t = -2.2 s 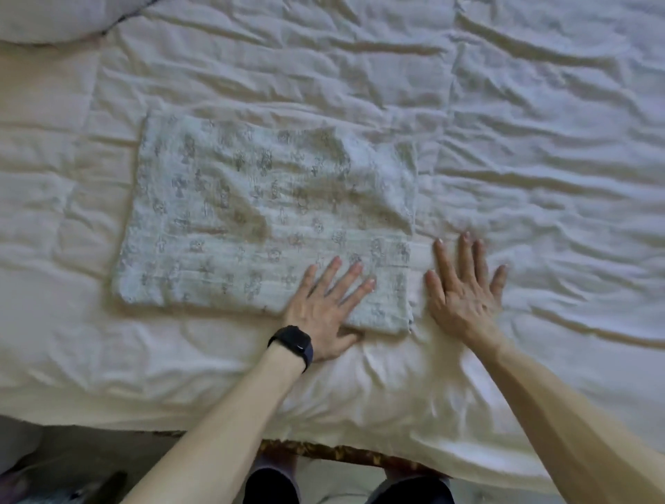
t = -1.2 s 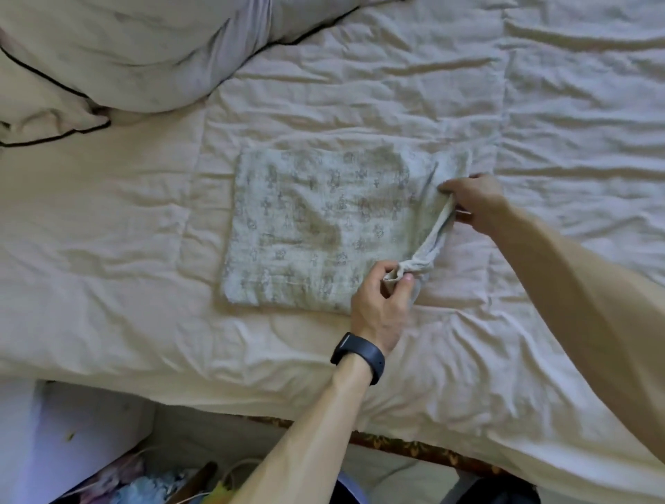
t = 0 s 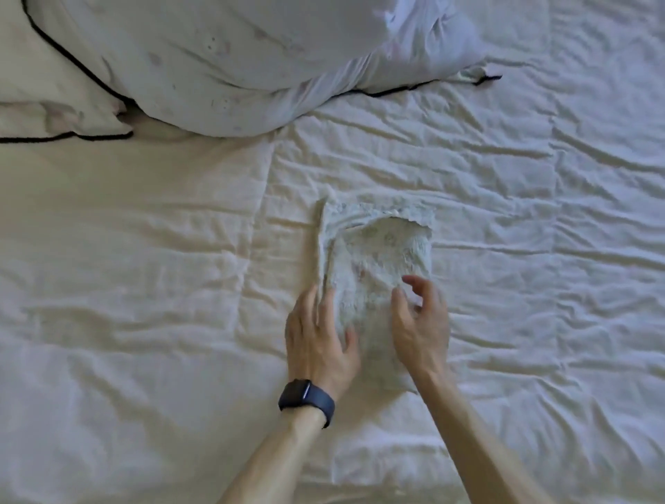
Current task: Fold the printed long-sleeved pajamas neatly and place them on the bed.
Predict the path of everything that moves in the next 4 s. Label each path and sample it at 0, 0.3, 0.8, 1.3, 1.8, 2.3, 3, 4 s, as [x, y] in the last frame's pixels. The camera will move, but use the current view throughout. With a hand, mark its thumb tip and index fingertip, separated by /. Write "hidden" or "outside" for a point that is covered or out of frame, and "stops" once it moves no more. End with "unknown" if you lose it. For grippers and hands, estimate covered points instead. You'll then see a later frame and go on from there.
light printed pajamas: [372, 291] [370, 296] [377, 291] [377, 304] [407, 405] outside [410, 460] [391, 427]
left hand: [350, 324]/[329, 286] [372, 260]/[382, 233] [363, 342]/[357, 308] [328, 341]/[299, 337] [343, 446]/[325, 438] outside [365, 438]/[352, 439] [353, 375]/[339, 377]
right hand: [399, 289]/[403, 277] [393, 344]/[417, 310] [395, 339]/[407, 306] [414, 360]/[413, 361] [467, 459]/[462, 462] outside [461, 455]/[463, 443] [442, 388]/[440, 393]

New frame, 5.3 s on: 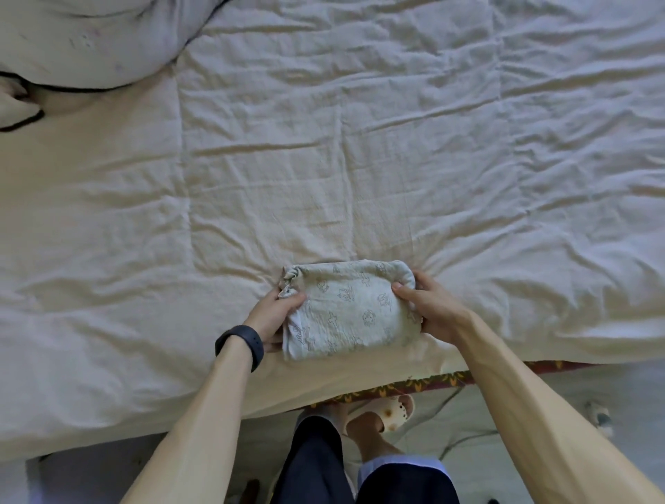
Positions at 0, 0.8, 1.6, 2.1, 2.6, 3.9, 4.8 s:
light printed pajamas: [350, 309] outside hidden hidden hidden hidden outside
left hand: [306, 293]/[303, 287] [552, 186]/[522, 146] unknown
right hand: [393, 285]/[392, 274] outside unknown

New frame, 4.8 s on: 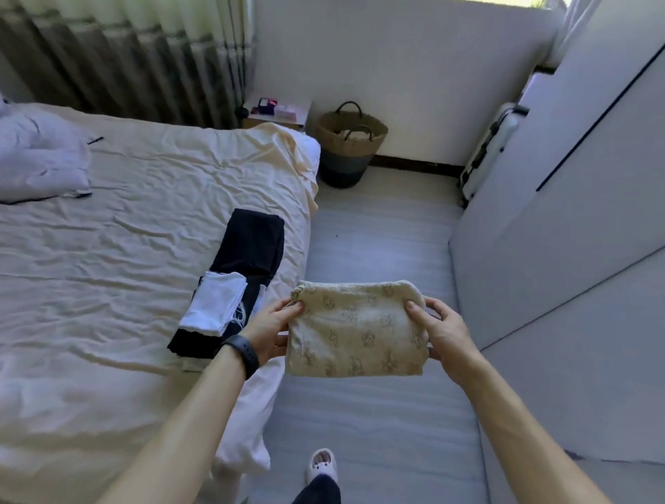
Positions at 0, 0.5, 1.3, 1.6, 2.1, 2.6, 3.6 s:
light printed pajamas: [356, 328] [339, 259] [250, 222] [249, 241] [247, 232] stops
left hand: [303, 304]/[307, 304] [296, 253]/[295, 257] [219, 240]/[219, 250] [224, 262]/[224, 272] [230, 244]/[215, 253] [255, 235]/[236, 234] [252, 241]/[234, 239]
right hand: [409, 302]/[407, 301] [365, 230]/[363, 231] [244, 188]/[246, 193] [238, 209]/[237, 212] [243, 206]/[243, 205] [247, 226]/[233, 221] [249, 223]/[237, 216]

